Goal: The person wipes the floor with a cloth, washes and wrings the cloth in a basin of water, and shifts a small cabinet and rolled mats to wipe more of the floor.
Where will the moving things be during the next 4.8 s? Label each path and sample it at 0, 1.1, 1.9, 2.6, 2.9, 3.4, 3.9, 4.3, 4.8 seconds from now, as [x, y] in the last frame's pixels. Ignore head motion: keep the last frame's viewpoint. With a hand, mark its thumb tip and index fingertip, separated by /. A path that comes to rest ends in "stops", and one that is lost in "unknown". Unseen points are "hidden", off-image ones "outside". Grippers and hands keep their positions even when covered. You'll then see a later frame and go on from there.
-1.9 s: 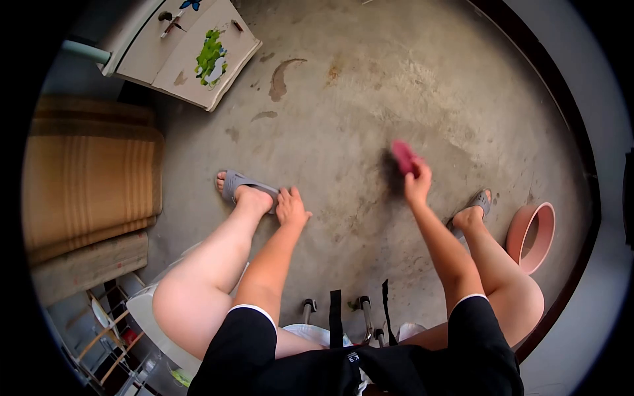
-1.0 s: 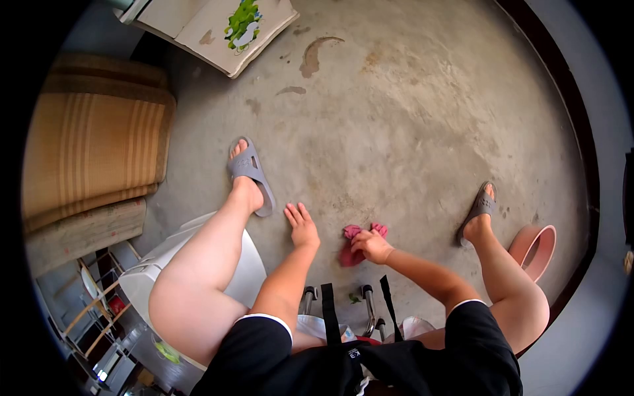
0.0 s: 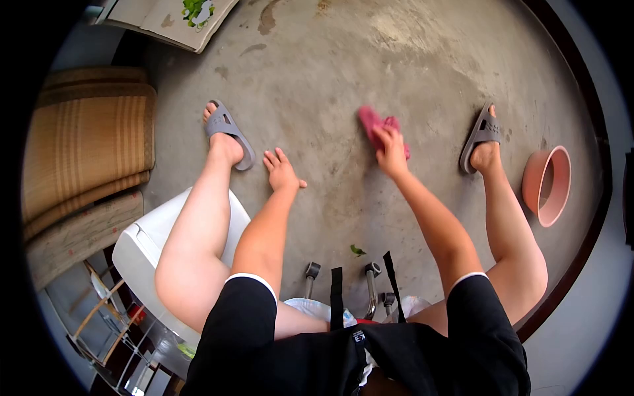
pink cloth: [381, 130] [184, 355] [182, 312] [175, 314] [187, 305] [180, 304] [140, 344] [345, 238] [418, 116]
small white rounded cabinet: [151, 247] [151, 247] [170, 259] [164, 254] [174, 249] [163, 247] [87, 205] [210, 10] [319, 43]
left hand: [303, 185]/[276, 149] [163, 346]/[152, 340] [173, 337]/[167, 319] [162, 327]/[163, 309] [168, 316]/[175, 301] [169, 329]/[162, 311] [117, 349]/[95, 321] [104, 280]/[65, 207] [238, 134]/[211, 97]
right hand: [382, 149]/[375, 129] [178, 362]/[173, 341] [176, 316]/[178, 301] [167, 318]/[168, 297] [180, 309]/[180, 287] [176, 317]/[172, 271] [156, 371]/[114, 302] [369, 302]/[405, 113] [435, 127]/[421, 89]

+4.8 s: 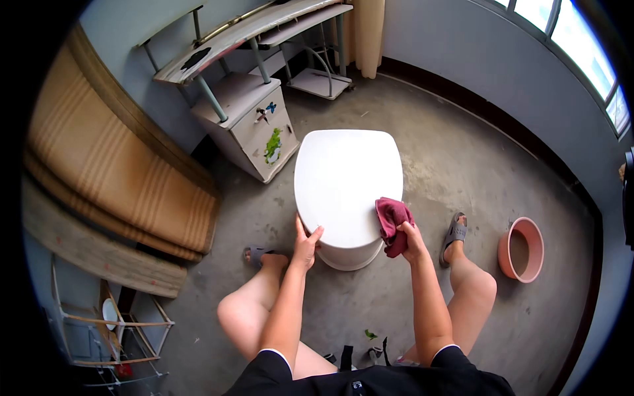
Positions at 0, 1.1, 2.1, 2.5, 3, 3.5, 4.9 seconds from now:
pink cloth: [393, 222] [342, 282] [343, 286] [289, 283] [325, 226] [285, 263] [236, 264]
small white rounded cabinet: [349, 193] [360, 168] stops
left hand: [323, 228]/[304, 211] [296, 292]/[295, 286] [267, 296]/[261, 292] [252, 291]/[241, 273] [254, 297]/[243, 271] [253, 298]/[243, 272] unknown
right hand: [399, 224]/[394, 212] [359, 273]/[360, 267] [352, 274]/[353, 271] [288, 300]/[281, 290] [320, 234]/[324, 224] [292, 269]/[289, 265] [237, 279]/[232, 271]

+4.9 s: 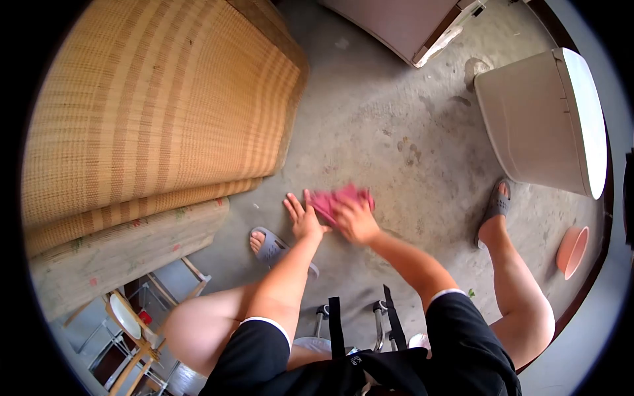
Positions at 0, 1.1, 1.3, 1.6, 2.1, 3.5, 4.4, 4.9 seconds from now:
pink cloth: [340, 203] [360, 196] [411, 160] [349, 261] [337, 228] [345, 281] [327, 281] [281, 259]
right hand: [343, 230]/[335, 217] [375, 216]/[361, 207] [396, 178]/[400, 162] [354, 287]/[347, 276] [348, 258]/[355, 241] [374, 250]/[383, 234] stops

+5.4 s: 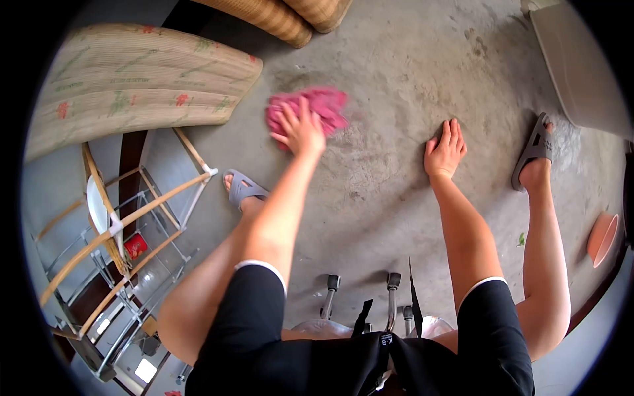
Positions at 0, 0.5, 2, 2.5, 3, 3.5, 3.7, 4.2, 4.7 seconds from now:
pink cloth: [308, 112] [342, 184] [297, 97] [262, 123] [333, 97] [233, 126] [277, 147] [293, 70] [342, 139]
left hand: [316, 114]/[302, 99] [354, 197]/[337, 182] [283, 95]/[285, 78] [267, 129]/[255, 115] [340, 107]/[340, 86] [240, 128]/[229, 124] [284, 158]/[272, 148] [311, 75]/[302, 60] [307, 107]/[300, 93]
right hand: [436, 139]/[448, 122] [435, 139]/[447, 122] [371, 145]/[390, 123] stops

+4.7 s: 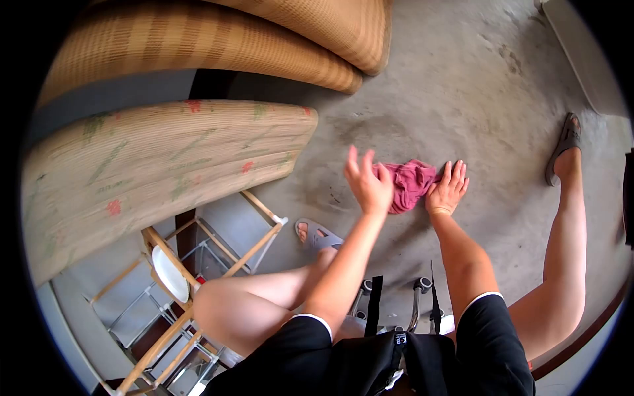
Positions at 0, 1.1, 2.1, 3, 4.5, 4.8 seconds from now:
rolled beige mat with floral print: [158, 168] [45, 200] hidden hidden [126, 139] [126, 139]
left hand: [381, 166]/[372, 152] [115, 284]/[101, 284] [95, 244]/[87, 254] [115, 208]/[115, 204] [237, 280]/[206, 245] [358, 311]/[348, 281]

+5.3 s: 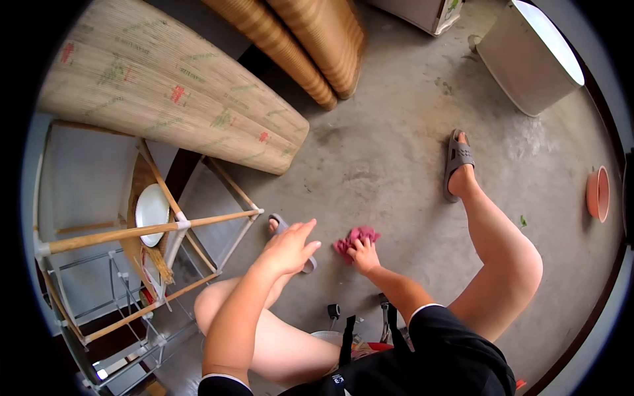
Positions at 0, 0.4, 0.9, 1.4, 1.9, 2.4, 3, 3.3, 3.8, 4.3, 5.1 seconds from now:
pink cloth: [356, 241] [394, 156] [371, 134] [362, 260] [350, 168] [365, 160] [335, 242] [321, 200] [329, 279] [301, 201] [303, 220]
left hand: [317, 244]/[312, 220] [308, 246]/[306, 228] [318, 241]/[298, 209] [319, 242]/[297, 209] [318, 242]/[297, 208] [318, 241]/[297, 208] [292, 253]/[278, 243] [283, 260]/[272, 242] [278, 265]/[275, 242] stops
right hand: [354, 260]/[350, 252] [390, 165]/[399, 155] [350, 135]/[354, 125] [361, 268]/[357, 267] [347, 180]/[336, 172] [365, 175]/[359, 163] [338, 257]/[329, 254] [322, 208]/[317, 199] [327, 291]/[321, 288] [289, 216]/[285, 206] [295, 235]/[295, 222]

